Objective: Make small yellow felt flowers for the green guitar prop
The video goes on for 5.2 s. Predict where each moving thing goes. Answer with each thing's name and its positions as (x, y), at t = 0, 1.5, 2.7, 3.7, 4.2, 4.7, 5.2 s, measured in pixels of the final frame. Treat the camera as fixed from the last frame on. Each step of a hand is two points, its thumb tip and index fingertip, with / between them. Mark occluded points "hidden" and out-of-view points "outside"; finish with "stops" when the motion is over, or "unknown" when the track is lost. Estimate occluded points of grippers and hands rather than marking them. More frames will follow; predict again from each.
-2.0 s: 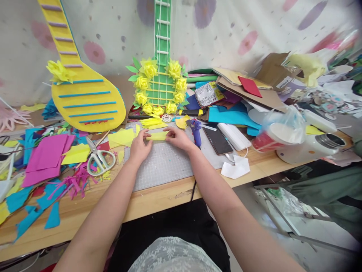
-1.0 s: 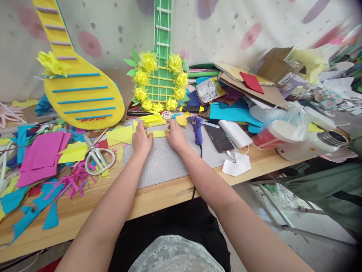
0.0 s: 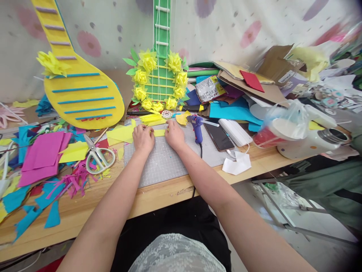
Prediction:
left hand: (152, 133)/(154, 132) (147, 137)/(153, 132) (146, 136)/(148, 130) (151, 141)/(156, 132) (150, 142)/(156, 134) (155, 138)/(154, 133) (155, 139)/(154, 132)
right hand: (168, 130)/(166, 123) (162, 134)/(164, 125) (162, 135)/(158, 125) (164, 137)/(160, 139) (161, 138)/(162, 138) stops

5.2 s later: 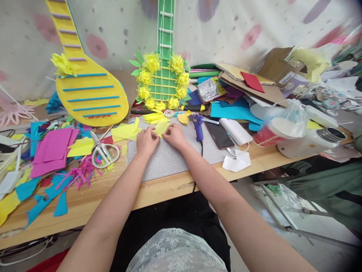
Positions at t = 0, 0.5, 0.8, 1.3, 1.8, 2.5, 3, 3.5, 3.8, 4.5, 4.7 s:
left hand: (157, 137)/(156, 130) (157, 137)/(156, 131) (158, 137)/(160, 136) (161, 136)/(160, 136) (163, 136)/(160, 135) (148, 135)/(155, 131) (155, 136)/(156, 137) (156, 135)/(157, 136) (157, 135)/(158, 131) (158, 135)/(158, 136) (158, 135)/(158, 136)
right hand: (163, 135)/(165, 136) (164, 134)/(165, 136) (164, 135)/(165, 136) (163, 136)/(165, 134) (167, 135)/(164, 129) (173, 131)/(168, 126) (166, 134)/(163, 134) (163, 137)/(161, 137) stops

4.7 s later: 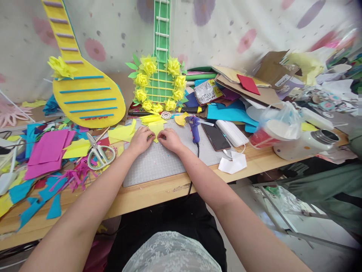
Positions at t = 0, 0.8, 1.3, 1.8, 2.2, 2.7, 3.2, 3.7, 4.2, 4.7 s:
left hand: (154, 137)/(155, 137) (156, 139)/(155, 137) (156, 141)/(155, 137) (152, 138)/(154, 137) (145, 135)/(151, 131) (150, 138)/(155, 132) (159, 134)/(158, 126) (147, 137)/(148, 127) (150, 140)/(152, 132) (150, 140)/(152, 134)
right hand: (160, 138)/(158, 139) (160, 138)/(158, 139) (160, 139)/(158, 139) (153, 141)/(158, 139) (154, 139)/(158, 139) (168, 126)/(165, 128) (170, 132)/(165, 124) (157, 142)/(156, 136) (163, 137)/(156, 137) (157, 137)/(157, 137)

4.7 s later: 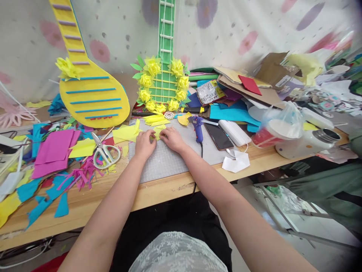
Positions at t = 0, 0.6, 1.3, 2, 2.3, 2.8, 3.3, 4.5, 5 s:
left hand: (154, 140)/(156, 133) (154, 140)/(157, 137) (155, 139)/(159, 139) (158, 137)/(159, 138) (158, 138)/(158, 138) (158, 139)/(159, 139) (156, 139)/(159, 139) (156, 142)/(160, 142) (159, 140)/(160, 129)
right hand: (161, 137)/(160, 136) (164, 137)/(161, 132) (165, 135)/(162, 133) (165, 135)/(162, 133) (165, 135)/(162, 134) (169, 134)/(165, 129) (163, 137)/(162, 132) stops

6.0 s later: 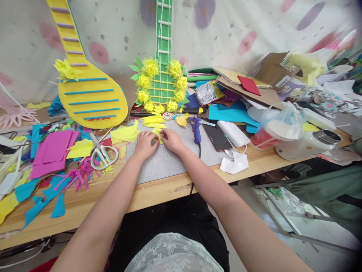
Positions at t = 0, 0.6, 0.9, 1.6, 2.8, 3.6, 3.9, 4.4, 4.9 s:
yellow felt piece: (158, 136) (157, 137) (157, 137) (156, 137) (159, 137) (154, 149) stops
narrow yellow felt strip: hidden hidden hidden hidden (159, 127) (153, 130) (154, 126) stops
left hand: (159, 141)/(158, 140) (159, 143)/(159, 140) (160, 141)/(159, 141) (161, 142)/(159, 140) (147, 137)/(156, 130) (147, 132)/(148, 125) (148, 128)/(150, 121) (154, 143)/(156, 138) (152, 145)/(154, 143)

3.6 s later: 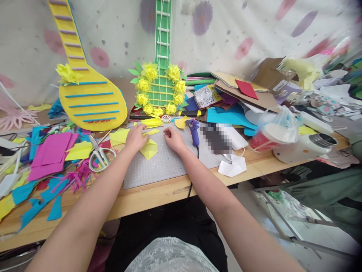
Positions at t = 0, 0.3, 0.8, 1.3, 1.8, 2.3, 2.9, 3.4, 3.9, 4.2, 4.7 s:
yellow felt piece: (149, 150) (149, 150) (149, 150) (149, 150) (157, 138) (156, 134) (155, 137) (151, 138) stops
left hand: (146, 135)/(146, 127) (147, 131)/(149, 124) (153, 145)/(155, 140) (151, 147)/(153, 146) (151, 138)/(151, 135) (152, 135)/(149, 131) (148, 145)/(153, 140) (150, 143)/(151, 143) (152, 141)/(150, 142) (152, 142)/(150, 144) (151, 142)/(152, 141)

